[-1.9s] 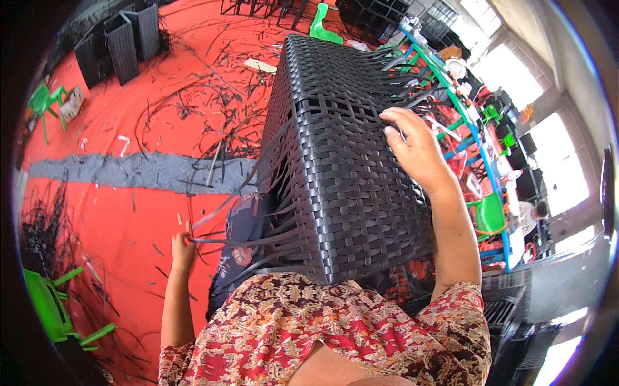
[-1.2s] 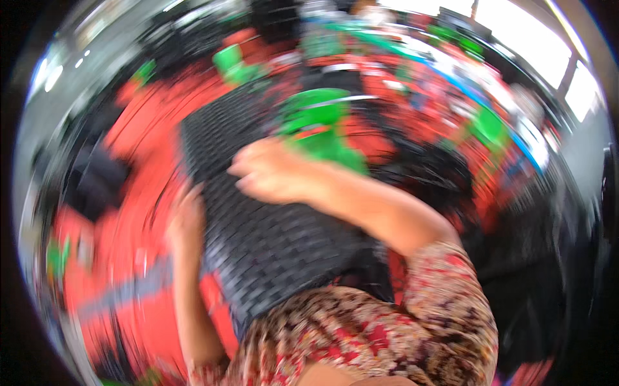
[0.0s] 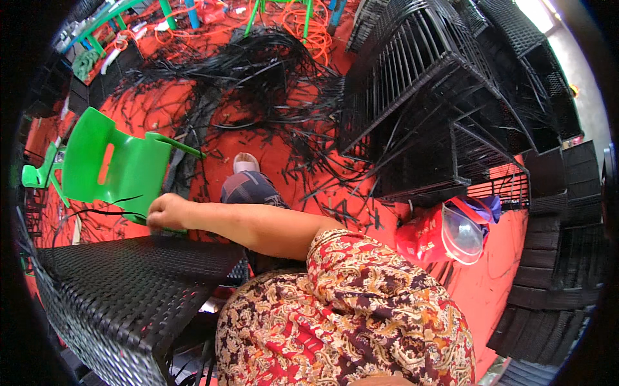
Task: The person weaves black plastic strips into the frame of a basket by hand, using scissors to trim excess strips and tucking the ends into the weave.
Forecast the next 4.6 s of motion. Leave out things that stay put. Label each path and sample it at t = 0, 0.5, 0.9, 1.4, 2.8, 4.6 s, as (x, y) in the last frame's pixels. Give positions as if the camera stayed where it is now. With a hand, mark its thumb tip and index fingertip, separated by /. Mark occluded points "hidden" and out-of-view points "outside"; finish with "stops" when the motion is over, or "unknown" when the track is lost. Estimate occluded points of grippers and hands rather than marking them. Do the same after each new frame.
right hand: (146, 227)/(148, 228) (166, 217)/(167, 216) (230, 216)/(226, 207) (258, 191)/(259, 189) (252, 189)/(252, 186) (222, 198)/(223, 194)

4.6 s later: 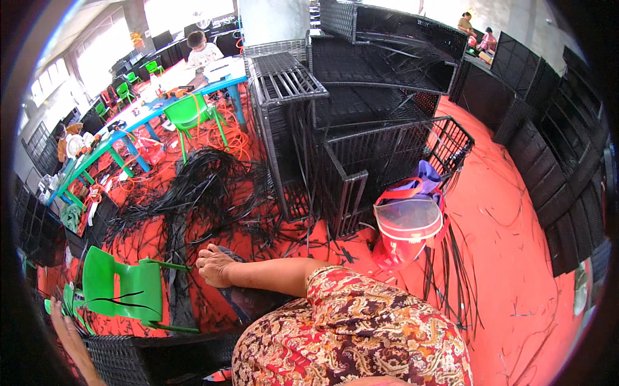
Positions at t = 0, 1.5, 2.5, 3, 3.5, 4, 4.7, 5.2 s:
black woven basket: (150, 359) (159, 376) (146, 371) outside outside (144, 375) outside outside
right hand: (206, 282)/(206, 280) (213, 328)/(209, 324) (206, 320)/(197, 317) (205, 318)/(194, 316) (185, 271)/(182, 272) (123, 251)/(121, 257) (103, 330)/(108, 334) (98, 343)/(104, 342)

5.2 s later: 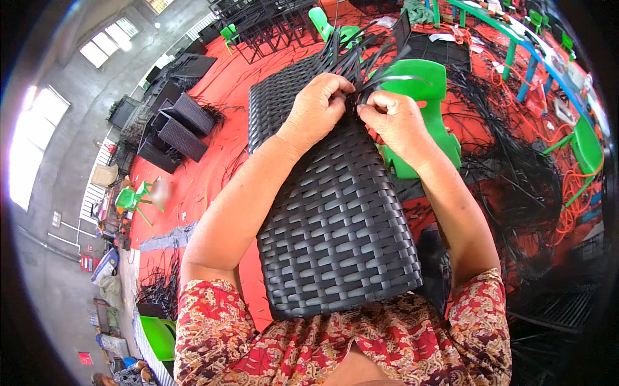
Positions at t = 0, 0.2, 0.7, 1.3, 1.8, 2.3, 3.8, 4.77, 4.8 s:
black woven basket: (324, 188) (320, 187) (325, 197) (321, 190) (338, 185) (341, 186) (348, 166) (343, 165) (342, 166)
long black plastic strip: (377, 85) (385, 85) (420, 110) (374, 100) (388, 88) (383, 104) (335, 114) (317, 120) (316, 120)
left hand: (347, 104)/(351, 89) (336, 103)/(342, 92) (328, 111)/(335, 107) (322, 124)/(318, 123) (344, 130)/(343, 129) (347, 129)/(343, 100) (333, 127)/(335, 125) (316, 134)/(316, 135) (316, 134)/(316, 135)
right hand: (360, 109)/(365, 117) (412, 72)/(403, 74) (533, 103)/(518, 85) (398, 42)/(389, 44) (386, 46)/(390, 39) (376, 67)/(379, 59) (336, 115)/(351, 114) (320, 126)/(331, 124) (320, 125)/(330, 124)

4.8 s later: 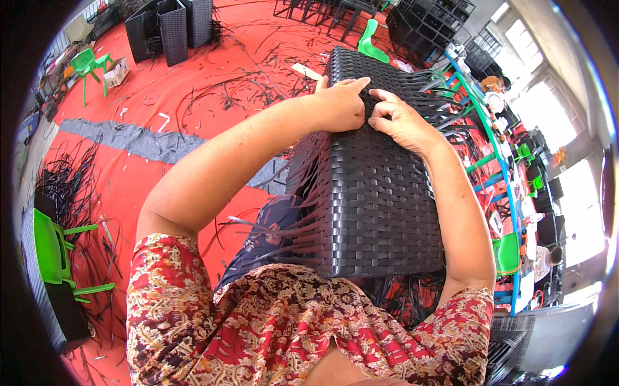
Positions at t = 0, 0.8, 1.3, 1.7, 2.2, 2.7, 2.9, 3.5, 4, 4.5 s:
long black plastic strip: (368, 114) (355, 96) (355, 116) (357, 115) (354, 114) (355, 115) (349, 112) (351, 107) (355, 114) (351, 104)
left hand: (357, 123)/(352, 123) (353, 96)/(349, 97) (342, 126)/(341, 123) (342, 126)/(341, 125) (339, 122)/(339, 122) (338, 121)/(338, 115) (334, 120)/(333, 111) (341, 114)/(342, 109) (342, 114)/(340, 113) (341, 107)/(342, 109)
right hand: (370, 121)/(377, 126) (360, 98)/(360, 106) (367, 107)/(377, 115) (369, 108)/(378, 119) (364, 107)/(374, 117) (364, 105)/(373, 118) (358, 104)/(367, 114) (357, 103)/(360, 106) (368, 119)/(372, 117) (365, 110)/(364, 104)

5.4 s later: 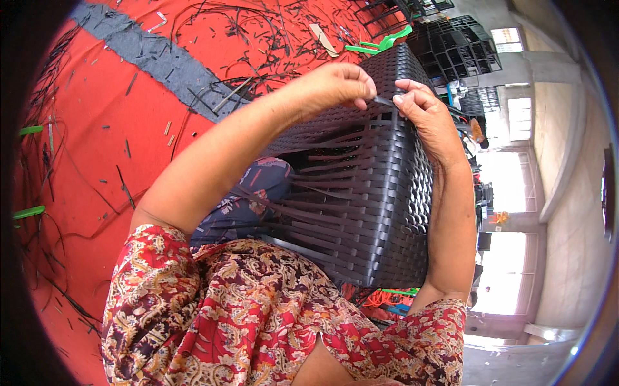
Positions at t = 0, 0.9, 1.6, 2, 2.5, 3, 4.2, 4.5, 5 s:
long black plastic strip: (384, 100) (400, 132) (375, 131) (362, 134) (361, 136) (355, 127) (367, 118) (370, 120) (374, 129)
left hand: (376, 93)/(375, 96) (392, 132)/(394, 134) (349, 131)/(349, 132) (330, 136)/(330, 136) (328, 139)/(328, 139) (323, 133)/(323, 134) (332, 94)/(333, 99) (333, 94)/(336, 99) (337, 111)/(337, 116)
right hand: (397, 101)/(400, 110) (407, 118)/(418, 126) (427, 104)/(424, 97) (455, 107)/(450, 98) (457, 108)/(450, 100) (434, 150)/(437, 134) (435, 165)/(436, 140) (437, 168)/(437, 141) (441, 169)/(441, 142)

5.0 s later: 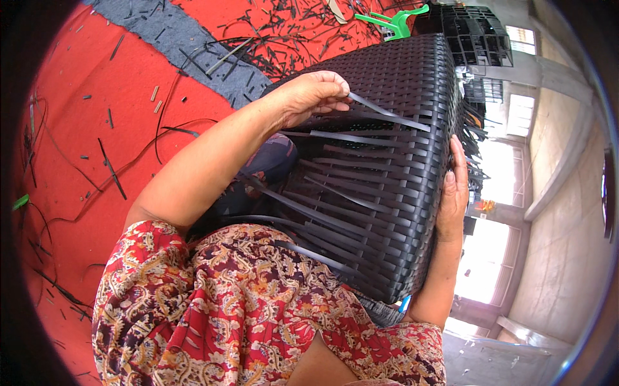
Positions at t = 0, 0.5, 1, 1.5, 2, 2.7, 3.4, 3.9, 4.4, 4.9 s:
black woven basket: (372, 162) (368, 160) (366, 156) (366, 156) (362, 162) (359, 161) (355, 159) (354, 148) (354, 148) (361, 138)
long black plastic strip: (385, 112) (364, 109) (285, 102) (432, 127) (463, 175) (374, 137) (349, 125) (339, 114) (245, 108) (363, 105)
left hand: (347, 88)/(347, 93) (306, 104)/(311, 99) (160, 111)/(154, 117) (414, 120)/(405, 123) (377, 131)/(379, 124) (391, 125)/(392, 120) (381, 121)/(392, 123) (363, 121)/(365, 111) (190, 113)/(188, 113) (353, 106)/(354, 100)
right hand: (453, 171)/(454, 140) (446, 170)/(449, 141) (488, 172)/(490, 148) (410, 142)/(423, 85) (560, 236)/(529, 167) (434, 115)/(443, 108) (411, 111)/(411, 99) (388, 107)/(398, 100) (479, 180)/(486, 164) (438, 202)/(441, 192)

